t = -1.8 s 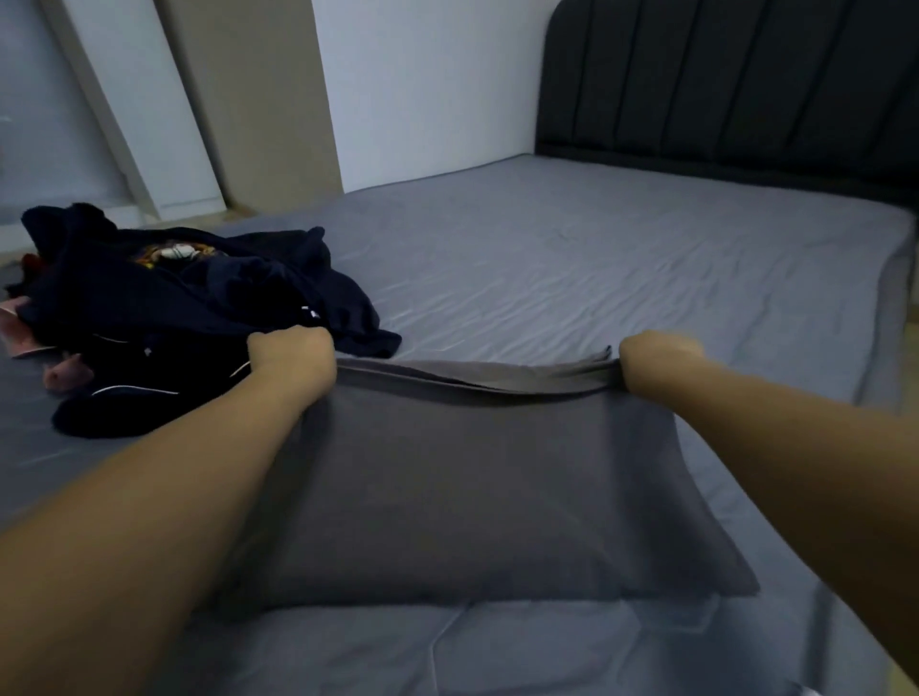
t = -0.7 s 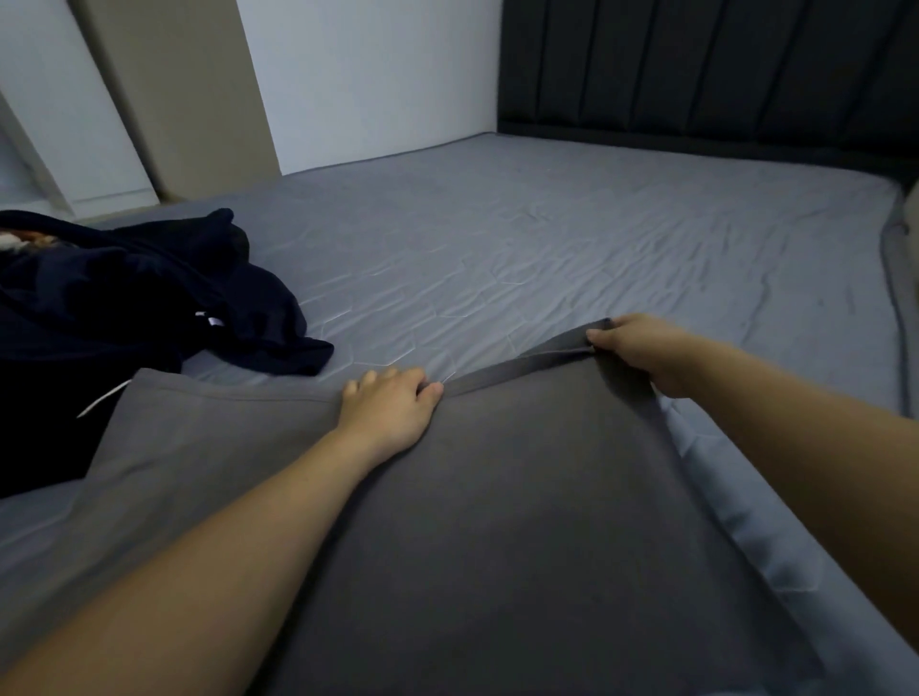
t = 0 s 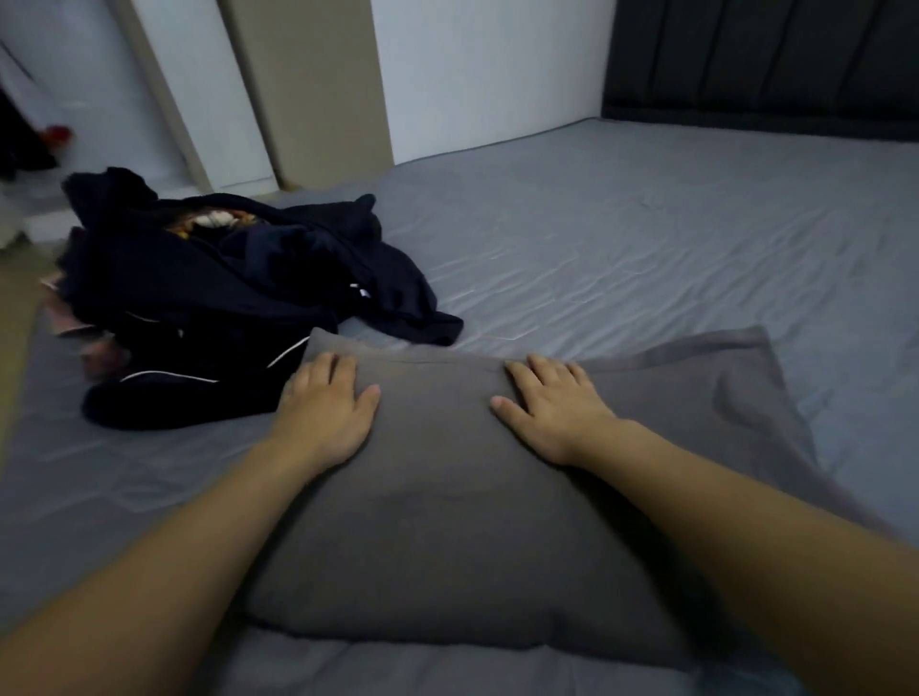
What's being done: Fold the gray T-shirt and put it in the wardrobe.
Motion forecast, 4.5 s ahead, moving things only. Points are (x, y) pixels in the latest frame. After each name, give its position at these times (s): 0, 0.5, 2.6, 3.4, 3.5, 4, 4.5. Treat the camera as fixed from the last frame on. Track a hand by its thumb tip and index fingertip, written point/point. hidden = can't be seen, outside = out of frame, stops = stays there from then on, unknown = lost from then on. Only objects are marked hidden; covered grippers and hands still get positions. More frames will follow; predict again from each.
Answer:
gray T-shirt: (495, 502) (437, 496) (842, 617) (561, 480) (557, 477) (555, 488) (589, 463)
left hand: (374, 386)/(349, 356) (332, 509)/(336, 519) outside (424, 404)/(423, 416) (433, 380)/(422, 397) (438, 379)/(415, 412) (600, 471)/(544, 423)
right hand: (491, 397)/(507, 359) (349, 381)/(388, 357) outside (633, 313)/(629, 333) (613, 312)/(619, 336) (598, 326)/(625, 343) (600, 332)/(630, 351)

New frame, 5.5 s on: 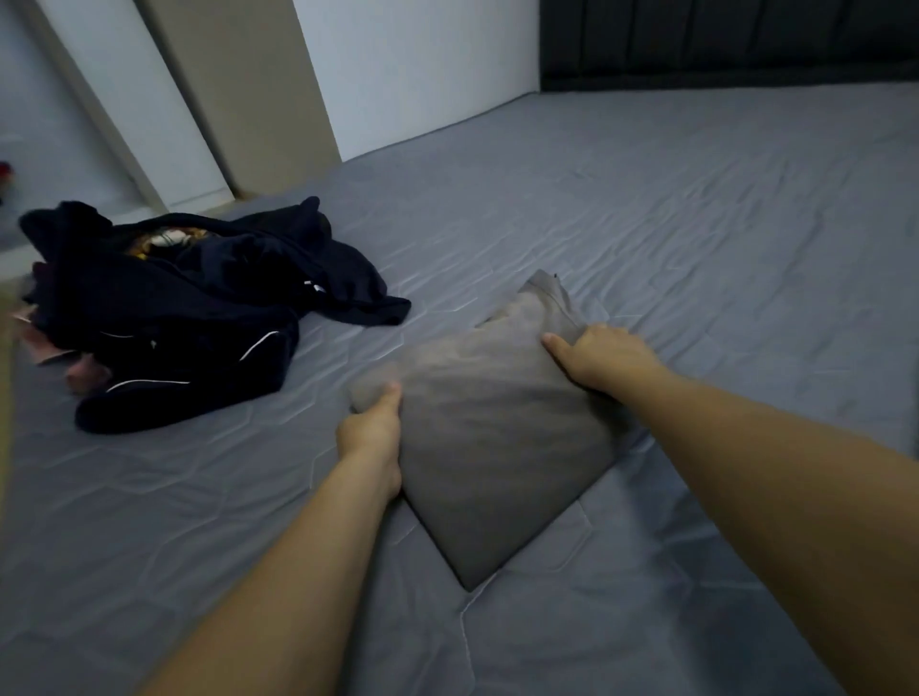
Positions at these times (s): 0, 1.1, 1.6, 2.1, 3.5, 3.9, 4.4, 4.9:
gray T-shirt: (485, 428) hidden hidden hidden outside outside outside outside

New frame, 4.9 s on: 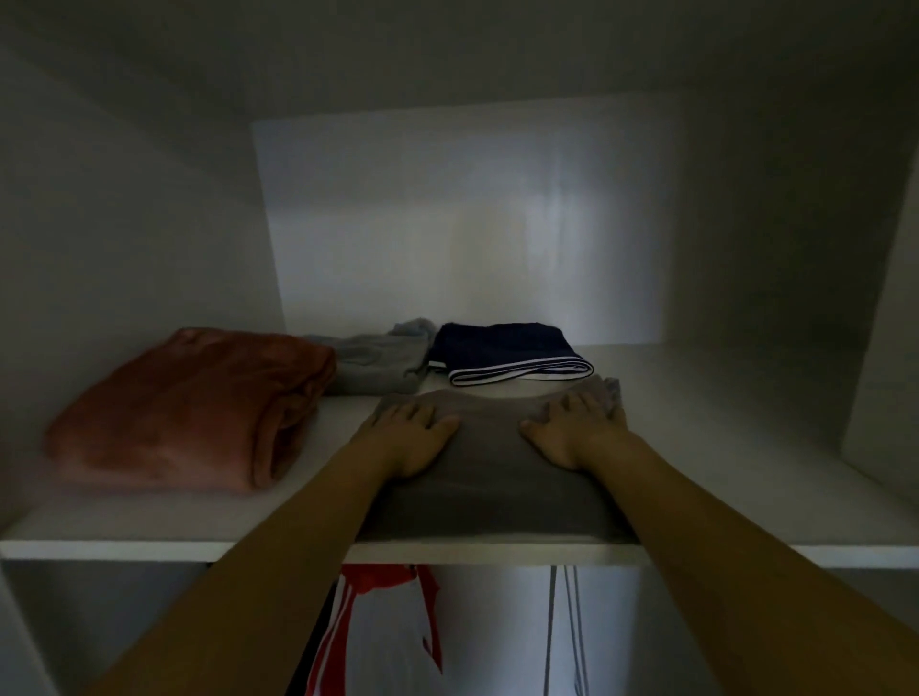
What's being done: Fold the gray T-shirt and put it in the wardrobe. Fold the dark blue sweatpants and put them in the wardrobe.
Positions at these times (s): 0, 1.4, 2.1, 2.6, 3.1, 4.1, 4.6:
left hand: (453, 418)/(435, 404) (614, 457)/(601, 394) unknown
right hand: (520, 418)/(550, 395) (782, 561)/(833, 463) unknown

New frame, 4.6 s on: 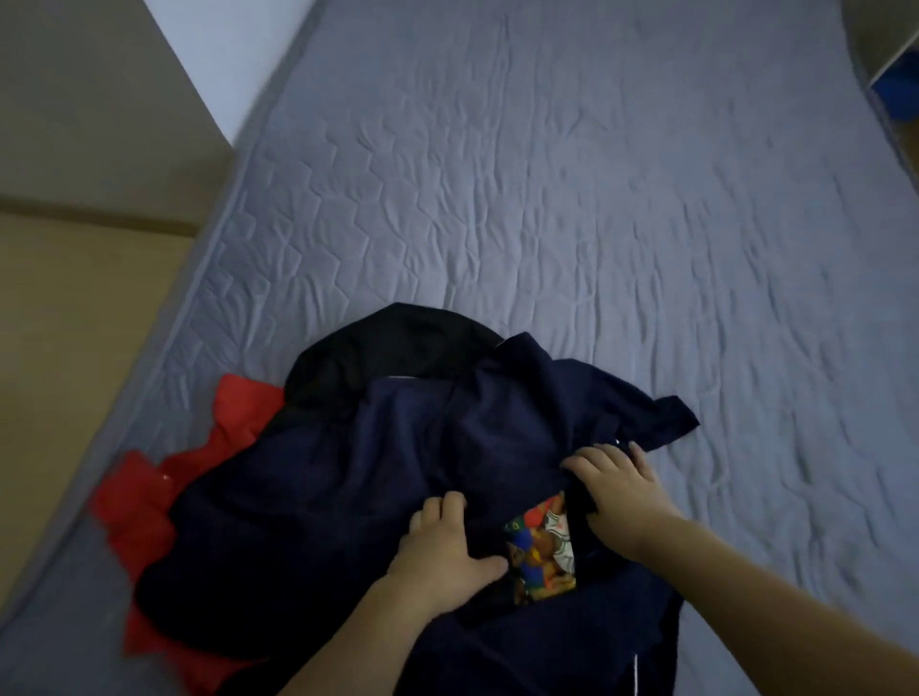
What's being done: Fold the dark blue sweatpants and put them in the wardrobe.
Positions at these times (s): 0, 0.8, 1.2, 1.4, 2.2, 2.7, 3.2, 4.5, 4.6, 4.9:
dark blue sweatpants with white stripes: (424, 481) outside hidden hidden outside hidden hidden hidden hidden outside

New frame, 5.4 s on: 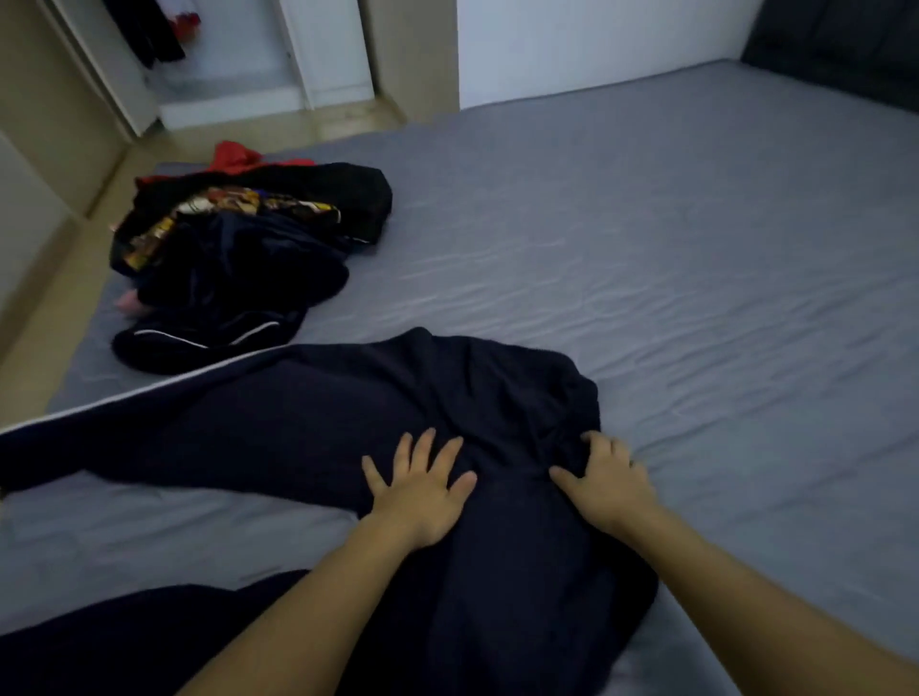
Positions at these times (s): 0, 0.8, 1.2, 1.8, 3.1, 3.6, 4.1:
dark blue sweatpants with white stripes: (467, 495) (547, 502) (599, 461) (585, 478) (515, 574) (410, 586) (295, 670)
left hand: (473, 467)/(457, 434) (591, 388)/(566, 374) (710, 316)/(674, 319) (575, 465)/(551, 416) (317, 565)/(284, 574) (80, 675)/(36, 625) outside
right hand: (546, 464)/(585, 434) (631, 520)/(620, 514) (724, 447)/(722, 433) (729, 453)/(735, 395) (513, 527)/(514, 520) (235, 620)/(247, 569) (174, 557)/(203, 537)

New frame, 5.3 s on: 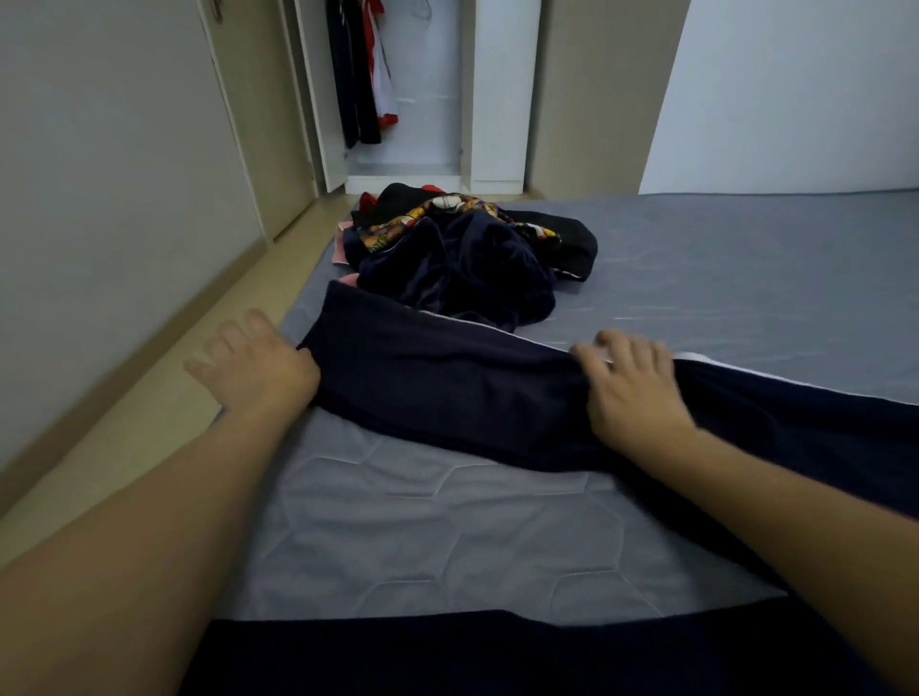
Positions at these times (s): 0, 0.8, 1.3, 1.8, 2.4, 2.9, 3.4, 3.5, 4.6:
dark blue sweatpants with white stripes: (574, 431) (702, 618) (777, 580) (812, 565) (893, 629) (902, 651) (899, 614) (898, 609) outside
left hand: (300, 357)/(255, 337) (511, 425)/(490, 383) (697, 384)/(675, 370) (824, 403)/(784, 367) outside (881, 587)/(795, 558) (908, 495)/(810, 478) (918, 495)/(860, 491) outside
right hand: (594, 394)/(582, 353) (677, 432)/(669, 411) outside outside outside outside outside outside outside

